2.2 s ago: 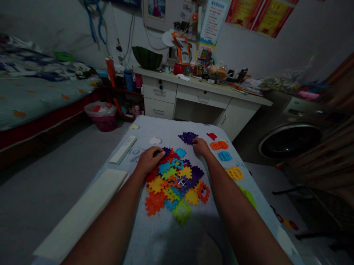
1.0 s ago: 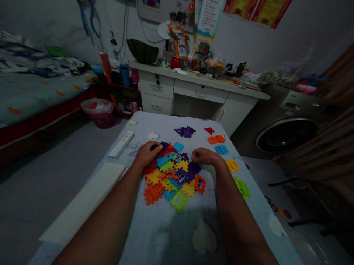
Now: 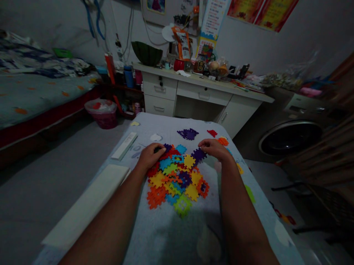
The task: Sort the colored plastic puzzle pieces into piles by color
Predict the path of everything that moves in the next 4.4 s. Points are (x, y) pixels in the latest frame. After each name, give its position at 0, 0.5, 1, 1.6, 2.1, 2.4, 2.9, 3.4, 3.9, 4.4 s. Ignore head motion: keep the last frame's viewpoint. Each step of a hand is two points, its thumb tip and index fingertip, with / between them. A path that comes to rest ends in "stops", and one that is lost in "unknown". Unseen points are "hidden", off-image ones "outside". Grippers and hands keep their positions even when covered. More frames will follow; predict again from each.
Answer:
purple square puzzle piece: (199, 155) (190, 151) (192, 148) (193, 145) (192, 133) (187, 129) (187, 131) (190, 133) stops
yellow puzzle piece: (189, 161) (189, 161) (189, 161) (189, 161) (189, 161) (189, 161) (189, 161) (185, 156) (188, 152) (202, 147)
right hand: (203, 149)/(199, 147) (195, 151)/(190, 148) (194, 152)/(190, 149) (190, 149)/(188, 146) (189, 138)/(194, 133) (183, 133)/(186, 126) (187, 131)/(188, 127) (185, 162)/(184, 151) (190, 159)/(185, 147) (201, 152)/(199, 142)

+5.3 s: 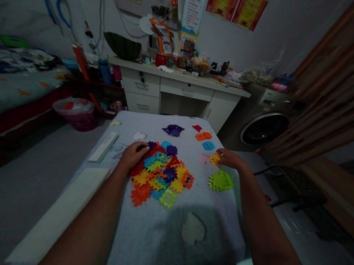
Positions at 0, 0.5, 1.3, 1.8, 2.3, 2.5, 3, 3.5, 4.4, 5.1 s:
purple square puzzle piece: (171, 150) (171, 150) (171, 150) (171, 150) (172, 149) (173, 147) (182, 128) (174, 129) stops
blue square puzzle piece: (165, 145) (165, 145) (165, 145) (165, 145) (165, 145) (165, 145) (165, 145) (165, 145) (168, 146) (204, 141)
right hand: (219, 162)/(216, 153) (200, 131)/(199, 133) (198, 140)/(198, 134) (190, 136)/(192, 132) (172, 154)/(171, 146) (175, 146)/(173, 143) (183, 127)/(187, 128) (183, 131)/(183, 131) (172, 146)/(169, 141) (209, 141)/(205, 139)

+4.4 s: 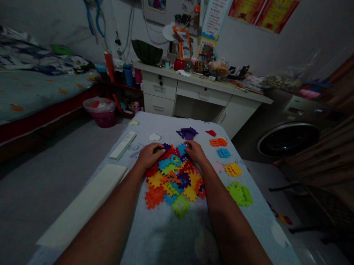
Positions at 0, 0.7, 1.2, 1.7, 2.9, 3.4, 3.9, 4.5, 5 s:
blue square puzzle piece: (182, 149) (220, 148) (219, 153) (217, 153) (224, 154) stops
blue window puzzle piece: (176, 160) (176, 160) (176, 160) (176, 160) (176, 160) (176, 160) (179, 157) (194, 153) (229, 152)
left hand: (164, 151)/(164, 148) (164, 151)/(164, 148) (164, 151)/(164, 148) (164, 151)/(164, 148) (159, 148)/(159, 147) (160, 149)/(160, 148) (163, 161)/(161, 153) (162, 160)/(161, 154) (160, 159)/(159, 156)
right hand: (186, 150)/(183, 144) (225, 149)/(221, 146) (223, 153)/(220, 151) (221, 149)/(219, 152) (194, 158)/(190, 157) (180, 168)/(177, 160) (180, 167)/(177, 154) (195, 159)/(192, 149) (231, 154)/(225, 149)

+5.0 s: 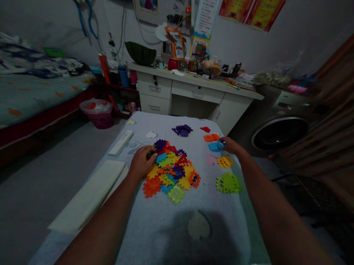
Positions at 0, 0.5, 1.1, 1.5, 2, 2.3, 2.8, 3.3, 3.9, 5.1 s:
blue square puzzle piece: (161, 158) (161, 158) (161, 158) (161, 158) (162, 161) (162, 161) (167, 161) (175, 155) (188, 136) (222, 147)
right hand: (223, 148)/(218, 144) (224, 148)/(219, 141) (172, 159)/(171, 154) (170, 161)/(166, 157) (171, 159)/(168, 161) (169, 162)/(167, 158) (172, 168)/(171, 158) (179, 163)/(174, 151) (189, 141)/(188, 132) (227, 152)/(223, 144)

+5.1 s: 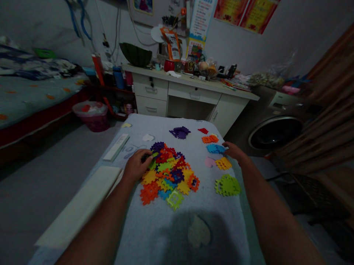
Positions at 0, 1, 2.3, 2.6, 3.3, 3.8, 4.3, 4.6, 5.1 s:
blue square puzzle piece: (220, 149) (213, 150) (219, 150) stops
purple four-pane window piece: (179, 156) (179, 156) (179, 156) (179, 156) (179, 156) (182, 154) (187, 147) (188, 144) (178, 133)
left hand: (152, 157)/(152, 155) (151, 157)/(151, 155) (147, 156)/(149, 152) (138, 157)/(144, 150) (139, 158)/(137, 156) (138, 158)/(138, 162) (139, 159)/(140, 159) (137, 156)/(139, 159) (134, 151)/(134, 152)
right hand: (226, 153)/(221, 145) (211, 151)/(211, 142) (183, 136)/(183, 133) (184, 138)/(184, 135) (180, 154)/(178, 154) (185, 151)/(185, 149) (190, 143)/(190, 141) (192, 142)/(192, 140) (183, 134)/(181, 132)

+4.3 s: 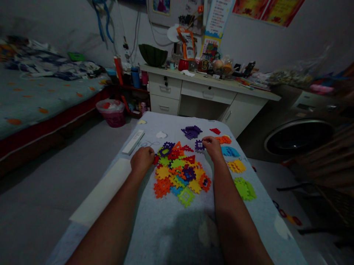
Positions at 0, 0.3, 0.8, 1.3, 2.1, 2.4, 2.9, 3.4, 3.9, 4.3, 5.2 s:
purple four-pane window piece: (199, 146) (200, 144) (190, 132) (185, 130) hidden hidden hidden hidden hidden hidden hidden
purple frame puzzle piece: (169, 145) (169, 145) (169, 145) (169, 145) (167, 142) (177, 134) (191, 132) stops
purple puzzle piece: hidden hidden hidden hidden hidden (169, 147) (169, 147) (169, 147) (169, 147) (169, 148) (197, 125)
left hand: (153, 154)/(154, 155) (151, 152)/(152, 155) (149, 146)/(149, 148) (151, 147)/(150, 150) (151, 148)/(152, 148) (151, 146)/(151, 150) (151, 147)/(149, 153) (148, 148)/(148, 147) (144, 150)/(146, 141) (159, 150)/(160, 146) (163, 155)/(164, 148)
right hand: (203, 142)/(202, 140) (204, 141)/(205, 140) (196, 133)/(194, 131) (188, 133)/(184, 132) (172, 144)/(169, 141) (182, 136)/(182, 134) (198, 135)/(194, 132) (195, 139)/(192, 135) (176, 145)/(172, 142) (174, 148)/(170, 146) (201, 128)/(199, 126)

